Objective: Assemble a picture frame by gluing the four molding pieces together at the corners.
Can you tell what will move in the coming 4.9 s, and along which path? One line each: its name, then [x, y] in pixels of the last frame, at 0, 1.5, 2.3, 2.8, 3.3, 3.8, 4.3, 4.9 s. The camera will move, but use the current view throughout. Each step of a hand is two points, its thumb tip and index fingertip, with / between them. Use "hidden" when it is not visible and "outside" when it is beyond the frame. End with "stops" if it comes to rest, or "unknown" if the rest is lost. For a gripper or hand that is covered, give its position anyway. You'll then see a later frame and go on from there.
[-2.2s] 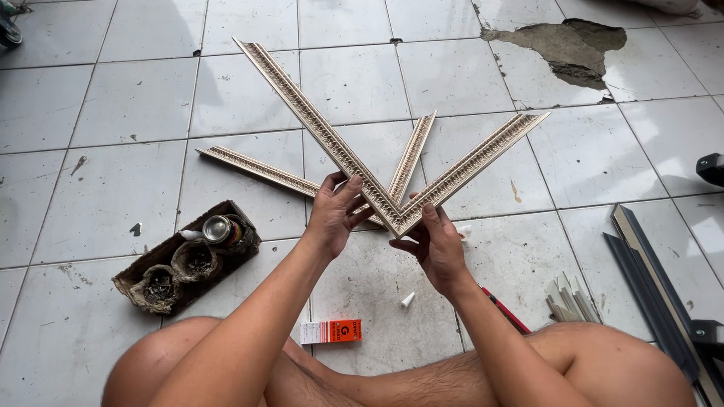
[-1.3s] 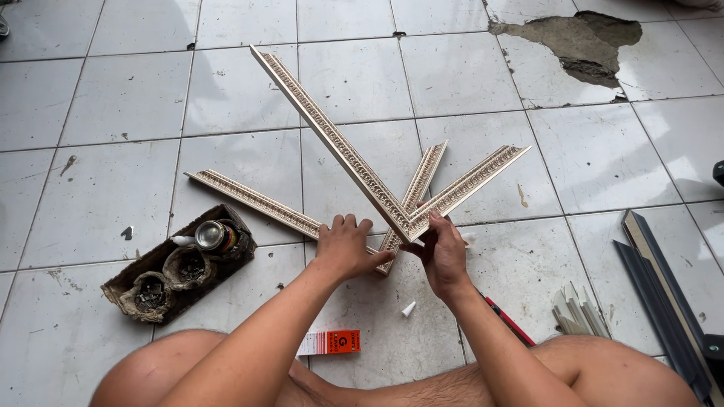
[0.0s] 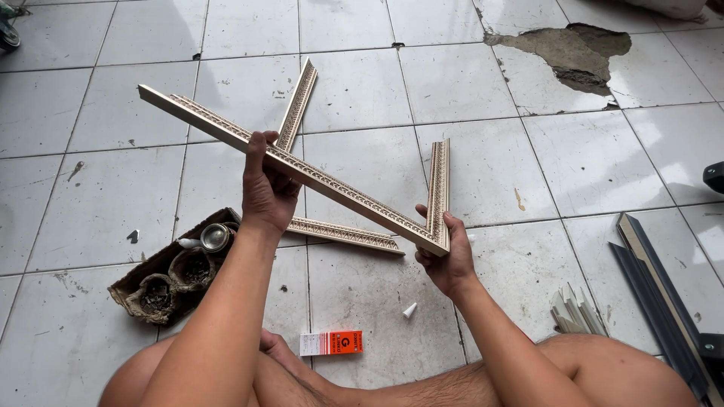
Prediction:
L-shaped ornate gold molding half: [317, 181] [443, 156] [423, 162] stops
L-shaped ornate gold molding half: [287, 133] [287, 151] stops
left hand: [258, 133]/[275, 134] [359, 254]/[377, 240] [370, 266]/[378, 249] [371, 266]/[379, 248] [372, 266]/[379, 248] [376, 269]/[379, 249] stops
right hand: [447, 213]/[419, 207] [412, 242]/[431, 221] [406, 240]/[413, 253] [414, 234]/[412, 261] [441, 228]/[425, 233] [416, 231]/[412, 253] [405, 245]/[412, 258] [402, 247]/[411, 259]

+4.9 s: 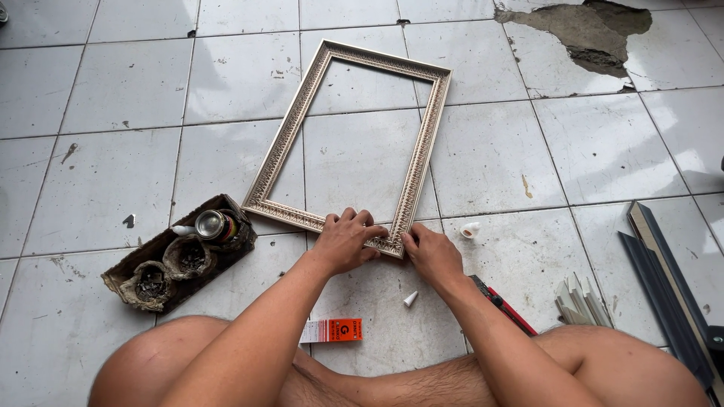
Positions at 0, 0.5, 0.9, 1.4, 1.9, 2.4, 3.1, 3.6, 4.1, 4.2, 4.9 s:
small white glue bottle: [471, 231] [471, 231] [471, 231] [471, 231] [471, 231] [424, 247] [405, 263] stops
left hand: [378, 254]/[383, 236] [376, 254]/[381, 235] [372, 253]/[374, 233] [376, 240]/[405, 238] [375, 244]/[402, 242] [364, 235]/[390, 234] stops
right hand: [403, 234]/[412, 246] [402, 237]/[410, 246] [401, 239]/[407, 245] [408, 260]/[402, 263] [477, 245]/[505, 233] [418, 254]/[417, 239] [404, 272]/[413, 267] stops

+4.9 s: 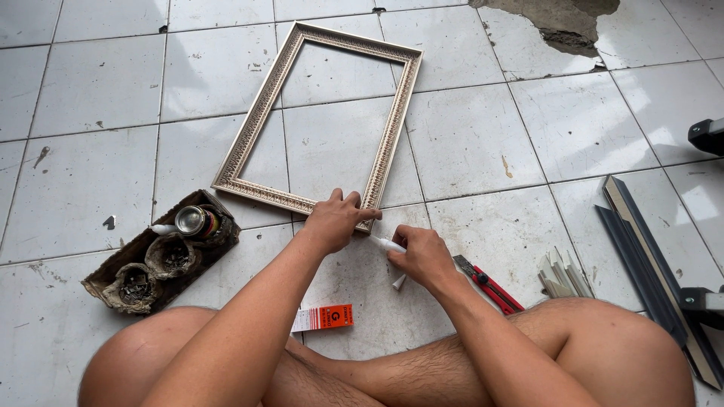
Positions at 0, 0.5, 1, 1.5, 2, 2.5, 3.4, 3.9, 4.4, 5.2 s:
small white glue bottle: [390, 245] [390, 244] [390, 244] [390, 244] [390, 245] [390, 244] [453, 209] [455, 215] stops
right hand: [388, 252]/[397, 249] [388, 251]/[397, 250] [390, 251]/[396, 248] [390, 250]/[396, 248] [390, 251]/[396, 248] [389, 251]/[395, 248] [446, 217]/[453, 206] [381, 241]/[392, 244] [369, 237]/[383, 234] [397, 217]/[390, 236]

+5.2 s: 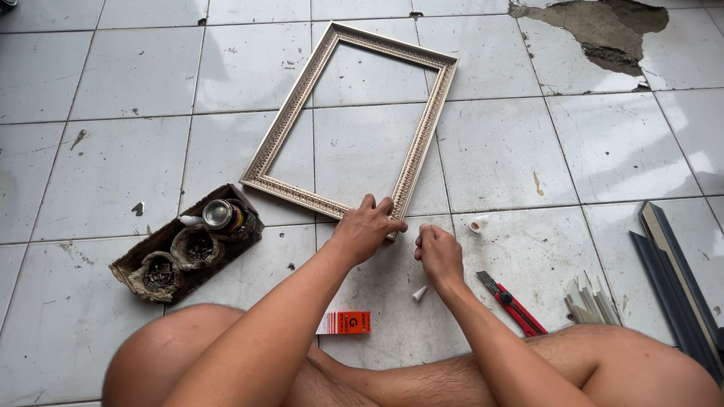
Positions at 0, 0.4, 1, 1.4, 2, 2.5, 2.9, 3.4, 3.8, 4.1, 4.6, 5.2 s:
L-shaped ornate gold molding half: [425, 131] [424, 132] [423, 129] [410, 172] [357, 206] [324, 211] [330, 188] [318, 104] [310, 113] [298, 121] [304, 136] [304, 136]
L-shaped ornate gold molding half: [286, 114] [286, 115] [290, 103] [327, 78] [390, 83] [384, 99] [408, 87] [435, 73] [451, 117] [446, 122] [451, 145] [451, 145]
left hand: [379, 226]/[400, 231] [402, 241]/[400, 246] [346, 205]/[314, 205] [284, 179]/[267, 167] [284, 110]/[266, 85] [462, 115]/[439, 79] [497, 127]/[483, 93] [458, 172]/[481, 146] [407, 226]/[447, 214] [413, 257]/[431, 234] [387, 262]/[382, 250] [391, 268]/[383, 255]
right hand: [423, 228]/[414, 247] [427, 227]/[419, 247] [436, 215]/[423, 245] [435, 213]/[423, 218] [386, 231]/[384, 215] [422, 216]/[417, 218] [472, 195]/[463, 195] [489, 190]/[472, 193] [513, 189]/[498, 190] [477, 195]/[476, 188] [483, 259]/[464, 247] [494, 227]/[494, 212]

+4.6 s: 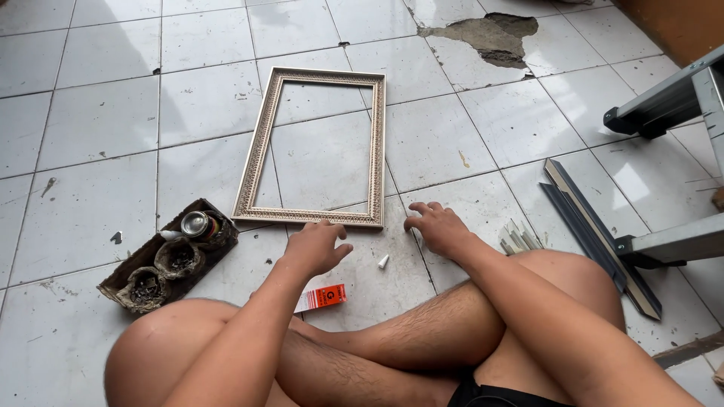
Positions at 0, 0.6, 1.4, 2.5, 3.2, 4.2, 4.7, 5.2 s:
L-shaped ornate gold molding half: [258, 149] [258, 149] [258, 149] [258, 146] [257, 144] [243, 159] [236, 166] [240, 165]
L-shaped ornate gold molding half: [378, 138] [378, 138] [378, 138] [374, 138] [373, 138] [356, 139] [345, 139] [348, 138]
left hand: [346, 246]/[342, 239] [353, 254]/[345, 246] [352, 250]/[346, 242] [356, 229]/[355, 215] [356, 230]/[358, 214] [359, 236]/[346, 221] [366, 233]/[349, 220] [365, 234]/[373, 199]
right hand: [428, 234]/[411, 228] [430, 205]/[429, 194] [458, 199]/[459, 174] [374, 206]/[386, 218] [370, 207]/[385, 219] [368, 205]/[379, 215] [369, 203]/[377, 213] [374, 204]/[376, 213]

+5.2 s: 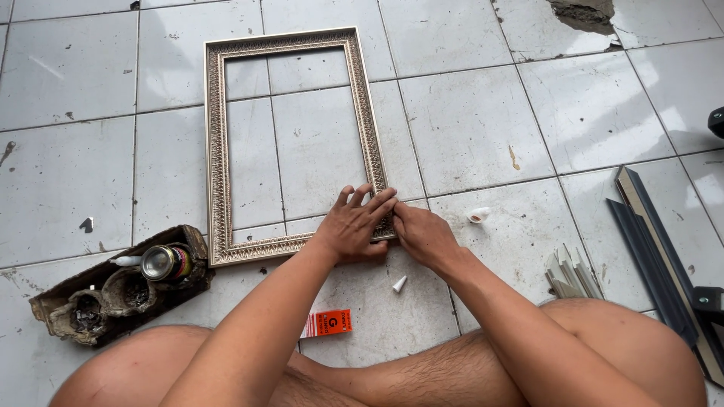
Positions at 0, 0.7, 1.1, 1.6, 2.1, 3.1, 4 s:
small white glue bottle: [478, 215] [478, 215] [478, 215] [478, 215] [474, 208] [421, 235] [432, 243]
right hand: [394, 212]/[396, 220] [402, 233]/[400, 244] [400, 235]/[400, 245] [525, 208]/[523, 196] [465, 215]/[462, 204] [418, 237]/[409, 233] [432, 253]/[432, 249]

